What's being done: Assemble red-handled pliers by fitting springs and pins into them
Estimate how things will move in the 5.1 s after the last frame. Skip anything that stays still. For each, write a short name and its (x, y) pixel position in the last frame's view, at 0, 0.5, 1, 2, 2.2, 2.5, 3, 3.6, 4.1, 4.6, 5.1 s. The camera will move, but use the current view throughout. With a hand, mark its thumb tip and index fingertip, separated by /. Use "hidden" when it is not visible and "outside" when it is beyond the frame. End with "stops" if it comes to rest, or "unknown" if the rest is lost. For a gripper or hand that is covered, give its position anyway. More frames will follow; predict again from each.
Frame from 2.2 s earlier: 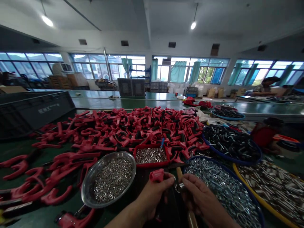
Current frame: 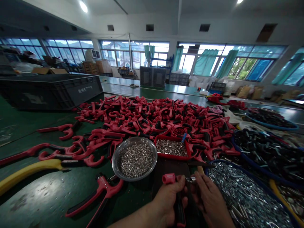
red and black plier handle with socket: hidden (177, 190) (180, 191) (178, 198) (179, 200) (179, 202) (178, 201) (177, 193) (179, 190) (173, 185) (172, 190)
metal coil spring: (191, 180) (191, 176) (184, 184) (183, 177) (181, 177) (181, 178) (176, 176) (176, 174) (179, 178) (176, 172) (174, 169)
black-knobbed screw: hidden hidden hidden hidden hidden hidden hidden hidden hidden (246, 152) (185, 178)
right hand: (194, 174)/(194, 179) (195, 168)/(192, 169) (183, 185)/(179, 181) (230, 188)/(224, 186) (233, 187)/(229, 185) (233, 187)/(230, 187) (191, 187)/(181, 182) (186, 189)/(184, 183) (185, 199)/(187, 191) (245, 151)/(247, 152) (190, 178)/(187, 178)

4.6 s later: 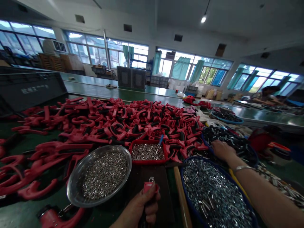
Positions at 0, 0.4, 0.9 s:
red and black plier handle with socket: (148, 195) (145, 203) (143, 203)
black-knobbed screw: (212, 146) (159, 185) (158, 187)
left hand: (155, 181)/(158, 189) (151, 181)/(155, 191) (148, 180)/(154, 191)
right hand: (212, 145)/(213, 146) (163, 185)/(161, 184) (159, 183)/(160, 190)

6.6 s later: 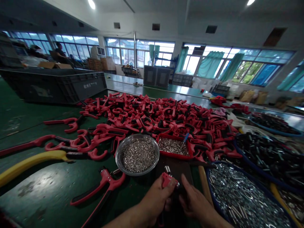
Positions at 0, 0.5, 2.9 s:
red and black plier handle with socket: (168, 185) (173, 190) (178, 180)
metal coil spring: (168, 170) (174, 173) (188, 184)
black-knobbed screw: (180, 187) (180, 198) (179, 191)
wooden-handled hammer: (206, 190) (206, 190) (214, 200)
left hand: (177, 178)/(175, 184) (187, 213)/(176, 197) (180, 170)/(179, 170)
right hand: (182, 189)/(178, 184) (184, 189)/(180, 197) (218, 214)/(215, 194)

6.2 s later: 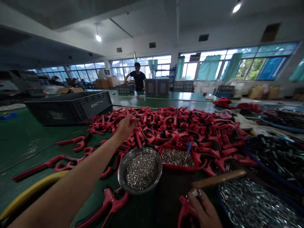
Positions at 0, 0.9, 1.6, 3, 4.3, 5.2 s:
red and black plier handle with socket: (186, 209) outside outside (190, 215) (183, 208) (184, 205)
red plier handle with curved jaw: (137, 134) (182, 217) (185, 213) (188, 192) (179, 201) (179, 202)
metal coil spring: (196, 193) (211, 215) (195, 211) hidden (192, 201) (192, 200)
black-knobbed screw: hidden hidden hidden outside outside (189, 227)
left hand: (138, 121)/(137, 120) (187, 181)/(186, 193) (187, 191)/(190, 209) outside/(183, 184) (178, 177)/(173, 165) (183, 178)/(181, 178)
right hand: (189, 192)/(188, 198) (202, 212)/(203, 216) (190, 215)/(186, 218) (196, 198)/(190, 191) (177, 158)/(178, 154) (203, 193)/(196, 193)

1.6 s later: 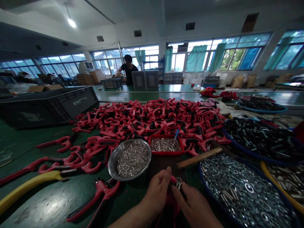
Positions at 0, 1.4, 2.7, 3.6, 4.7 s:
red and black plier handle with socket: (175, 199) (175, 188) (169, 184) (170, 182) (171, 184)
red plier handle with curved jaw: (170, 187) (173, 171) (166, 179) (166, 180) (172, 172)
metal coil spring: (179, 184) hidden (177, 177) stops
black-knobbed screw: hidden (180, 201) (175, 198) stops
left hand: (170, 169)/(174, 183) (190, 221)/(169, 165) (165, 160)/(161, 151) (169, 160)/(168, 160) (178, 205)/(171, 174)
right hand: (174, 187)/(171, 191) (179, 174)/(175, 170) (165, 144)/(166, 141) (185, 169)/(180, 171) (189, 175)/(180, 175)

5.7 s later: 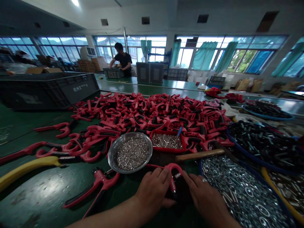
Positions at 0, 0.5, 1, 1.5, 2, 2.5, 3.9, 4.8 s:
red and black plier handle with socket: (171, 181) (175, 181) (167, 174) (168, 171) (167, 173) (166, 170) stops
red plier handle with curved jaw: (173, 170) (169, 193) (170, 189) (174, 187) stops
metal coil spring: (177, 175) (185, 180) (177, 174) (177, 173) (176, 173) (175, 172) stops
blue-handled pick tool: (179, 133) (179, 133) (179, 133) (179, 133) (182, 129) (185, 140) (185, 166) (188, 168)
left hand: (174, 206)/(172, 176) (183, 171)/(172, 184) (166, 171)/(166, 165) (169, 176)/(170, 166) (164, 173)/(168, 164) (164, 175)/(163, 160) (162, 177)/(163, 160) (162, 176)/(163, 160)
right hand: (197, 188)/(182, 172) (193, 181)/(187, 179) (184, 170)/(183, 172) (186, 143)/(186, 144) (179, 131)/(182, 131) (183, 144)/(184, 143) (181, 168)/(185, 168) (184, 168)/(191, 167)

